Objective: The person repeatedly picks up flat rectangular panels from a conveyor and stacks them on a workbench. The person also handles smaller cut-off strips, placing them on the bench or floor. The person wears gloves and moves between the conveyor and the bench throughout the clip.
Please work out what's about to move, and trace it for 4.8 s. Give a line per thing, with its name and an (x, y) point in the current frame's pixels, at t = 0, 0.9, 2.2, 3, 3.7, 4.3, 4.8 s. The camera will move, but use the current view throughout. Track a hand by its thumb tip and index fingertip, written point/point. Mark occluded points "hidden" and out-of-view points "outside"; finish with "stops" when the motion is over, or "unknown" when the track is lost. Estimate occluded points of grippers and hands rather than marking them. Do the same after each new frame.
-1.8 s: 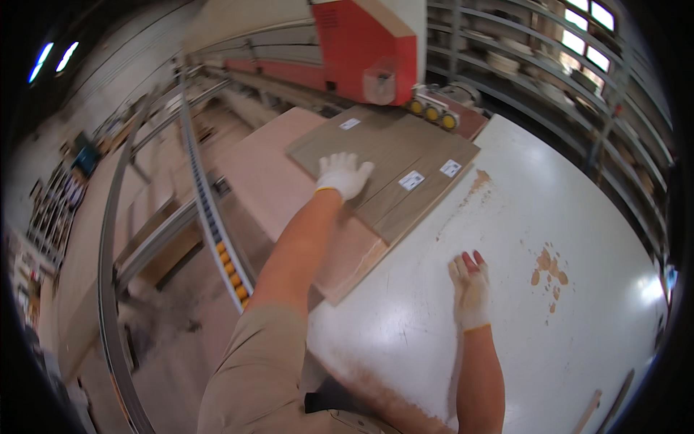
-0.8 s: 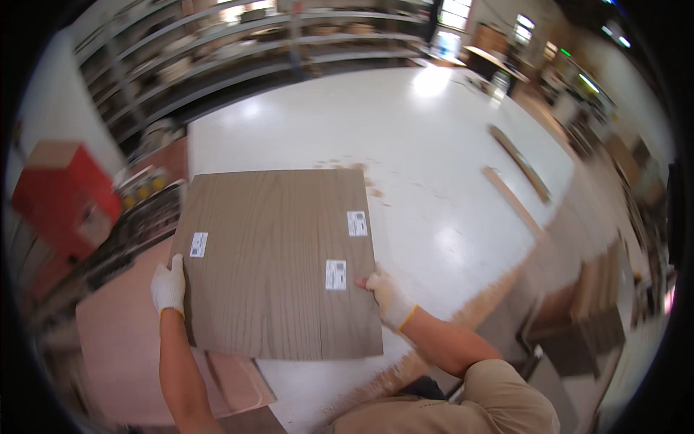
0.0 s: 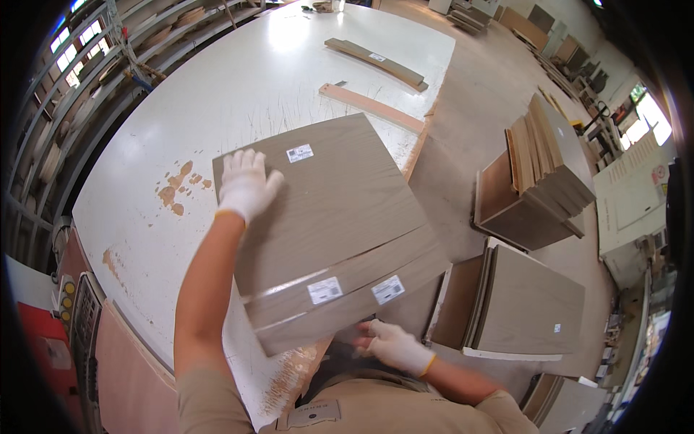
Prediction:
large grey-brown wood-grain panel: (320, 201) (311, 195) (336, 196) stops
narrow grey-brown labelled strip: (358, 304) (317, 301) (281, 298) (285, 293) (291, 291) stops
narrow grey-brown labelled strip: (345, 281) (315, 276) (298, 275) (303, 266) stops
wooden stick with blade: (372, 106) (337, 96) (419, 289) (436, 308) (398, 288) (410, 311) (415, 329)
left hand: (274, 175)/(257, 165) (318, 277)/(292, 259) (268, 214)/(262, 197) (281, 217)/(266, 196) (253, 214)/(242, 203) (247, 217)/(237, 203) (247, 218)/(236, 203)
right hand: (364, 340)/(362, 328) (365, 114)/(371, 103) (464, 327)/(446, 309) (467, 330)/(477, 332) (447, 318)/(459, 306) (453, 336)/(448, 325) (458, 355)/(452, 335)

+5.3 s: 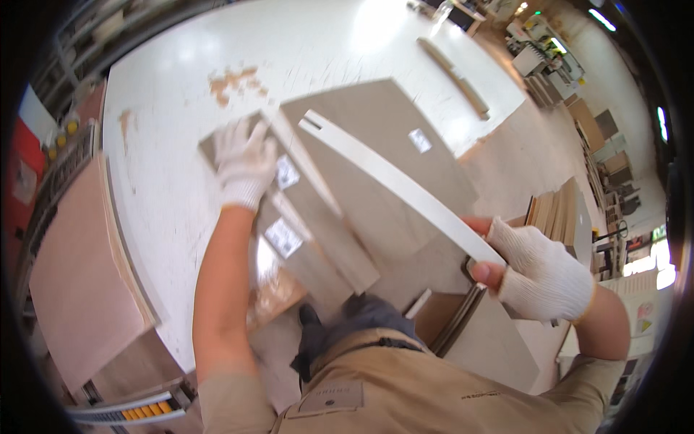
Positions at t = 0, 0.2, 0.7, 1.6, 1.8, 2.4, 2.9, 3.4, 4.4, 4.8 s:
large grey-brown wood-grain panel: (382, 163) (382, 163) (382, 163) (382, 163) (382, 163) (382, 163) (369, 162) (397, 161) (568, 180) (603, 297)
narrow grey-brown labelled strip: (276, 230) (280, 228) (273, 217) (408, 32) (446, 36) (463, 70) (471, 77) (480, 85) stops
narrow grey-brown labelled strip: (309, 208) (309, 208) (309, 208) (409, 37) (450, 40) (461, 73) (470, 81) (479, 88) stops
wooden stick with blade: (407, 190) (469, 144) (438, 117) (463, 126) stops
left hand: (272, 146)/(264, 127) (266, 190)/(232, 167) (279, 213)/(233, 185) (418, 60)/(371, 26) (458, 58)/(419, 27) (323, 197)/(284, 201) (345, 240)/(328, 266) (413, 241)/(397, 229) (545, 202)/(543, 209) (555, 204)/(550, 203)
right hand: (474, 265)/(473, 239) (487, 185)/(497, 173) (447, 145)/(451, 133) (408, 129)/(417, 83) (444, 104)/(453, 72) (460, 102)/(464, 85) (468, 98)/(473, 85) (482, 216)/(472, 217) (574, 225)/(573, 221) (588, 326)/(590, 329)

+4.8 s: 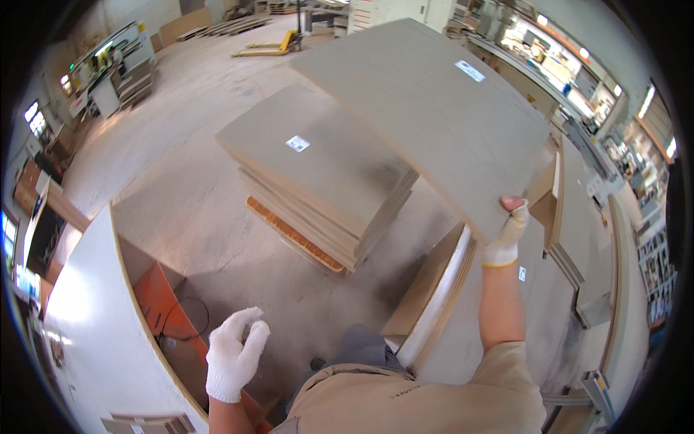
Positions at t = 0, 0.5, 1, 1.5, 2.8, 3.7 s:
large grey-brown wood-grain panel: (436, 117) (465, 138) (381, 150) (375, 156) hidden hidden
left hand: (260, 325)/(256, 314) (321, 191)/(309, 171) (312, 224)/(300, 192) (322, 222)/(306, 195) outside outside
right hand: (503, 202)/(494, 174) (480, 180)/(482, 180) (411, 180)/(412, 179) (399, 186)/(397, 186) outside (219, 427)/(219, 426)

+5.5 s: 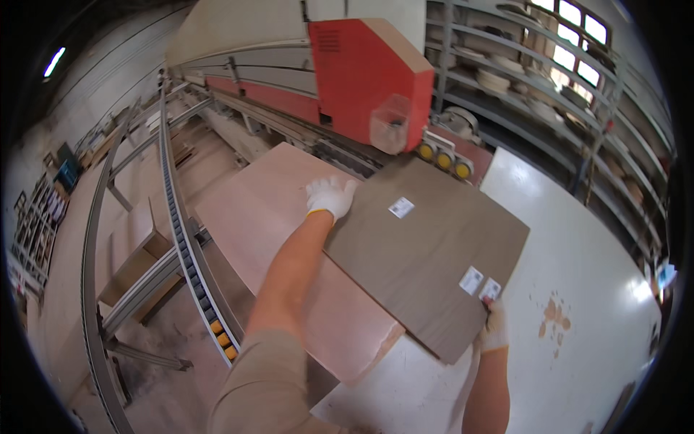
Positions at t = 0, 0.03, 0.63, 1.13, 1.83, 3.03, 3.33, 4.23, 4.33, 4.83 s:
large grey-brown wood-grain panel: (412, 241) (403, 235) (470, 351) outside (535, 424) (521, 428) outside stops
narrow grey-brown labelled strip: (489, 296) (482, 286) outside outside outside (468, 404) (467, 398) (459, 411) stops
narrow grey-brown labelled strip: (470, 284) (463, 275) (485, 422) outside outside (489, 414) (486, 415) (479, 430) stops
left hand: (354, 203)/(345, 203) (338, 183)/(326, 187) (433, 278)/(414, 270) (530, 377)/(521, 362) outside (502, 388)/(519, 367) (512, 388)/(529, 366) (503, 423)/(522, 403) stops
right hand: (483, 300)/(481, 290) (481, 289)/(480, 278) outside/(488, 430) outside outside outside unknown

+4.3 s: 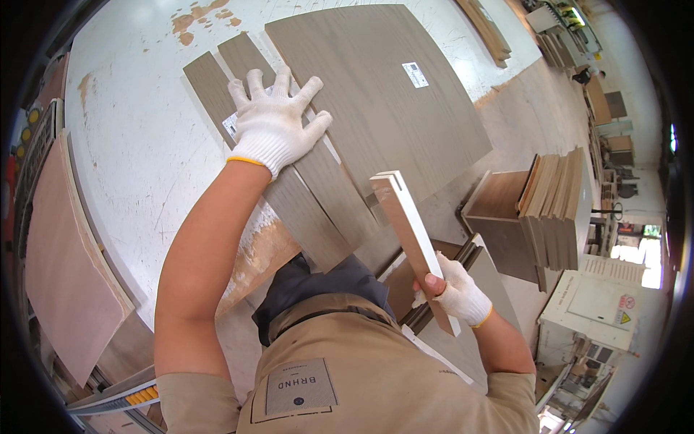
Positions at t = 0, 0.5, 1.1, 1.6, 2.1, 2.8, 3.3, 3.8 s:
wooden stick with blade: (416, 247) (422, 270) (409, 280) (395, 289) (434, 268) (438, 46) (454, 64) (454, 64)
large grey-brown wood-grain panel: (385, 103) (385, 103) (385, 103) (385, 103) (385, 103) (385, 103) (385, 103) (410, 86)
narrow grey-brown labelled strip: (260, 174) (264, 176) (269, 173) (271, 175) (269, 173) (238, 173) (261, 148) (242, 134)
narrow grey-brown labelled strip: (306, 155) (311, 157) (312, 145) (315, 148) (306, 139) (272, 150) (276, 150) (261, 137)
left hand: (320, 115)/(309, 80) (320, 116)/(300, 82) (315, 107)/(282, 74) (315, 109)/(283, 76) (307, 106)/(277, 79) (247, 147)/(193, 121) (280, 120)/(222, 96) (249, 110)/(205, 78)
right hand: (424, 277)/(415, 264) (428, 278)/(434, 293) (420, 280)/(428, 290) (402, 298)/(410, 302) (427, 259)/(430, 252) (443, 62)/(449, 56) (444, 194)/(437, 192) (428, 162)/(423, 162)

